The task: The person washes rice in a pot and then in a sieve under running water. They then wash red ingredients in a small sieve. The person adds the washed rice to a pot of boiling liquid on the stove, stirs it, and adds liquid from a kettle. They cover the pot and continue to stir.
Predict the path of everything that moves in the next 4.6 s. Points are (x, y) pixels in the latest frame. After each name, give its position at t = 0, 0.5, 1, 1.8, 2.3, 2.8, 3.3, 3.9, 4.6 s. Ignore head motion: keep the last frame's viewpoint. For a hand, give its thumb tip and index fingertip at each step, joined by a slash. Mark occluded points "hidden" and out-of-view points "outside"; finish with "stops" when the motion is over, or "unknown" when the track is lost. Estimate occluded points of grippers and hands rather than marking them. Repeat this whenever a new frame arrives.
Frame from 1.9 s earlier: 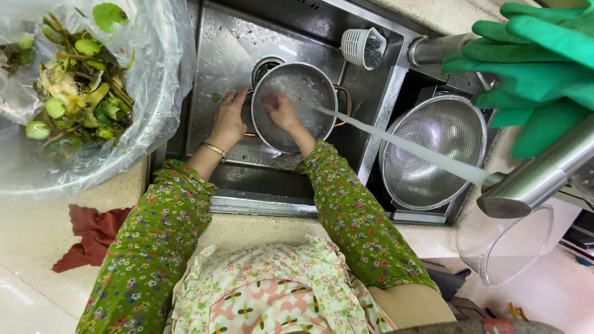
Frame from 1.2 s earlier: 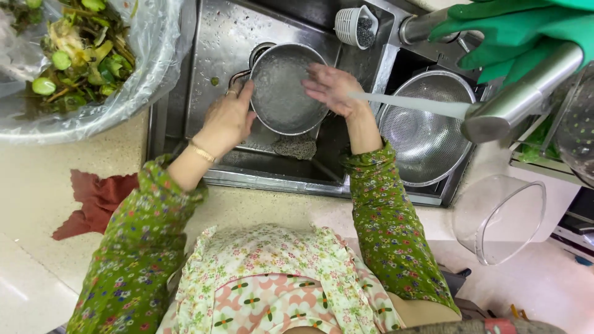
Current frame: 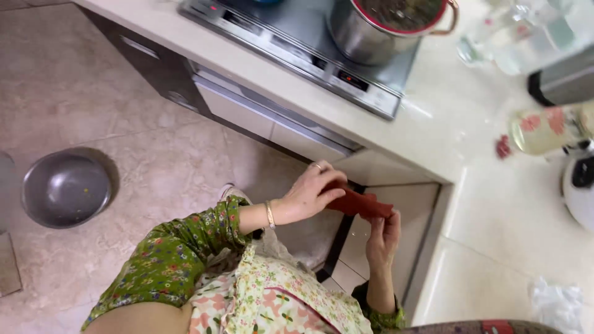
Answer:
red cloth: (357, 203) (301, 162) (389, 310) outside outside (358, 187) (299, 45) (250, 27) (250, 27)
small white plastic bag: hidden outside outside outside outside outside outside outside (123, 11)
dark seasoning packet: hidden hidden hidden hidden hidden hidden outside outside (335, 7)
left hand: (342, 194)/(342, 179) (305, 137)/(310, 153) (424, 310)/(412, 328) outside outside (321, 174)/(336, 155) outside outside (113, 2)/outside
right hand: (379, 211)/(377, 204) (310, 147)/(310, 143) (424, 333)/(429, 323) outside outside (374, 163)/(373, 164) outside outside (170, 4)/outside

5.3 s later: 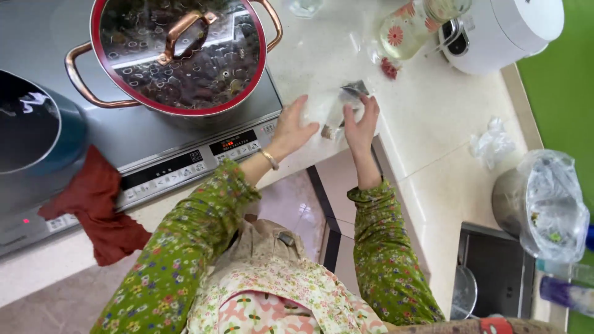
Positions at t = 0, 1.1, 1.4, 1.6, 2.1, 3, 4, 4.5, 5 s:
red cloth: (96, 206) outside outside outside outside outside (72, 86) (188, 172) (192, 165)
blue saucepan with black handle: (28, 130) (28, 130) outside outside outside outside outside outside hidden
small white plastic bag: (320, 104) (299, 92) stops
small dark seasoning packet: (345, 119) (361, 118) stops
left hand: (315, 130)/(305, 103) outside outside outside outside (25, 200)/(14, 183) outside outside (143, 245)/(137, 223)
right hand: (349, 108)/(362, 99) outside outside outside outside outside (46, 113)/(47, 73) (193, 174)/(194, 163) (287, 279)/(299, 271)

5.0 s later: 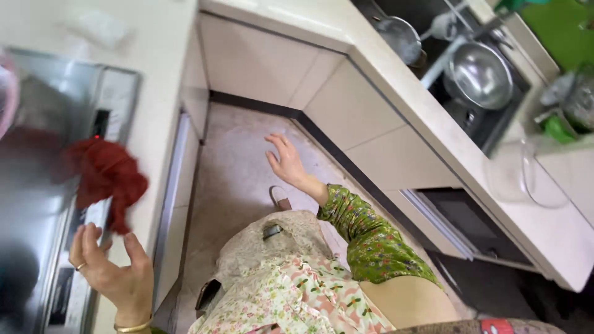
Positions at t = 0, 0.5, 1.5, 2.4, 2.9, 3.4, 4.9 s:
clear glass bowl: (524, 173) (524, 173) (419, 26) outside outside outside hidden
left hand: (129, 236)/(92, 226) (337, 93)/(337, 70) (337, 115)/(326, 100) outside outside outside outside
right hand: (269, 154)/(268, 139) (498, 128)/(541, 119) (465, 50)/(451, 64) outside outside (169, 264)/(151, 263) (489, 43)/(496, 45)

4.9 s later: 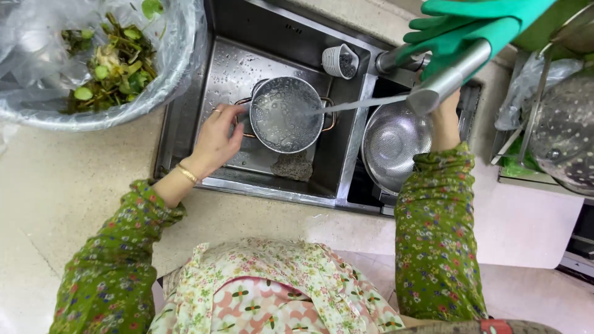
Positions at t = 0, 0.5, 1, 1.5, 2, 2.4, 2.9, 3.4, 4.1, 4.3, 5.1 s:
left hand: (239, 126)/(242, 110) (277, 111)/(276, 85) (273, 116)/(268, 122) (281, 115)/(279, 105) (275, 122)/(277, 116) (275, 76)/(277, 63) (273, 77)/(276, 75) (268, 112)/(275, 100) (271, 120)/(277, 100) (271, 125)/(273, 103) (349, 134)/(345, 121)
right hand: (413, 81)/(425, 72) (292, 108)/(305, 94) (284, 115)/(277, 118) (285, 111)/(285, 106) (291, 107)/(288, 98) (284, 105)/(291, 90) (286, 129)/(290, 126) (267, 139)/(268, 140) (287, 108)/(285, 100) (285, 113)/(286, 99) (313, 132)/(307, 126)

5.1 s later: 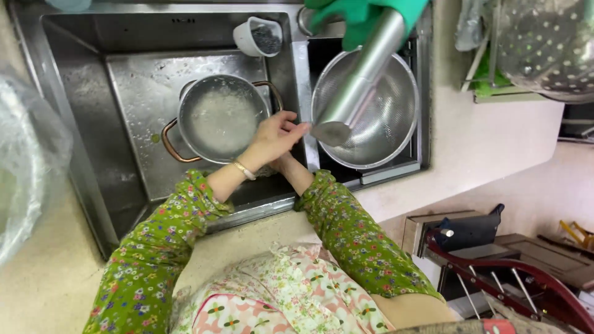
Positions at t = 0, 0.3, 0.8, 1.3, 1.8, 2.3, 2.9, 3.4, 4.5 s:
steel pot with copper handles: (223, 119) (222, 123) (233, 133) (236, 125) (233, 131) (244, 140) (241, 128) (228, 120) (187, 98)
steel mesh sieve: (365, 109) (366, 110) (259, 89) (146, 86) (173, 99) (181, 119) (176, 131) (181, 139) (178, 139)
left hand: (304, 129)/(296, 112) (334, 140)/(327, 140) (211, 129)/(205, 111) (147, 129)/(96, 98) (161, 140)/(148, 121) (172, 148)/(164, 132) (172, 154)/(163, 147) (176, 159)/(173, 156) (198, 135)/(183, 107)
right hand: (269, 129)/(261, 123) (272, 133)/(262, 128) (252, 146)/(249, 145) (259, 148)/(255, 146) (266, 156)/(263, 154) (278, 158)/(279, 161) (280, 141)/(281, 121) (267, 124)/(277, 86) (239, 107)/(206, 63)

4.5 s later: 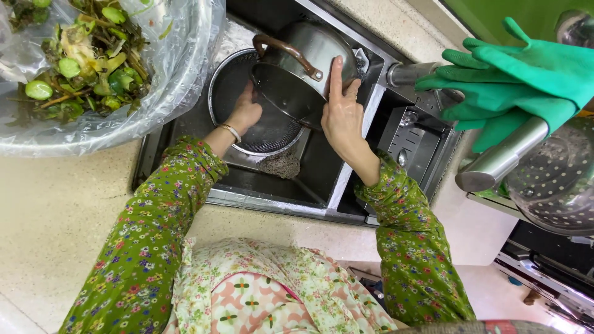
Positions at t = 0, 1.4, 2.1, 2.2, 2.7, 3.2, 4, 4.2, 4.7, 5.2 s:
steel pot with copper handles: (302, 76) (291, 94) (308, 120) (301, 105) (309, 99) (317, 97) (323, 113) (312, 100) (374, 137) (435, 178)
steel mesh sieve: (257, 104) (283, 102) (283, 102) (283, 102) (283, 102) (283, 102) (283, 102) (283, 102) (283, 102) (263, 96)
left hand: (256, 108)/(254, 77) (256, 118)/(247, 91) (267, 127)/(269, 92) (262, 120)/(264, 82) (267, 125)/(268, 122) (294, 103)/(298, 107) (277, 121)/(281, 82) (266, 106)/(264, 83) (311, 87)/(325, 99) (222, 113)/(215, 113)
right hand: (333, 106)/(344, 60) (394, 103)/(411, 91) (319, 101)/(330, 90) (340, 122)/(343, 106) (361, 152)/(347, 151) (321, 166)/(332, 176) (359, 157)/(371, 162) (338, 159)/(355, 172) (366, 204)/(375, 216) (408, 210)/(410, 216)

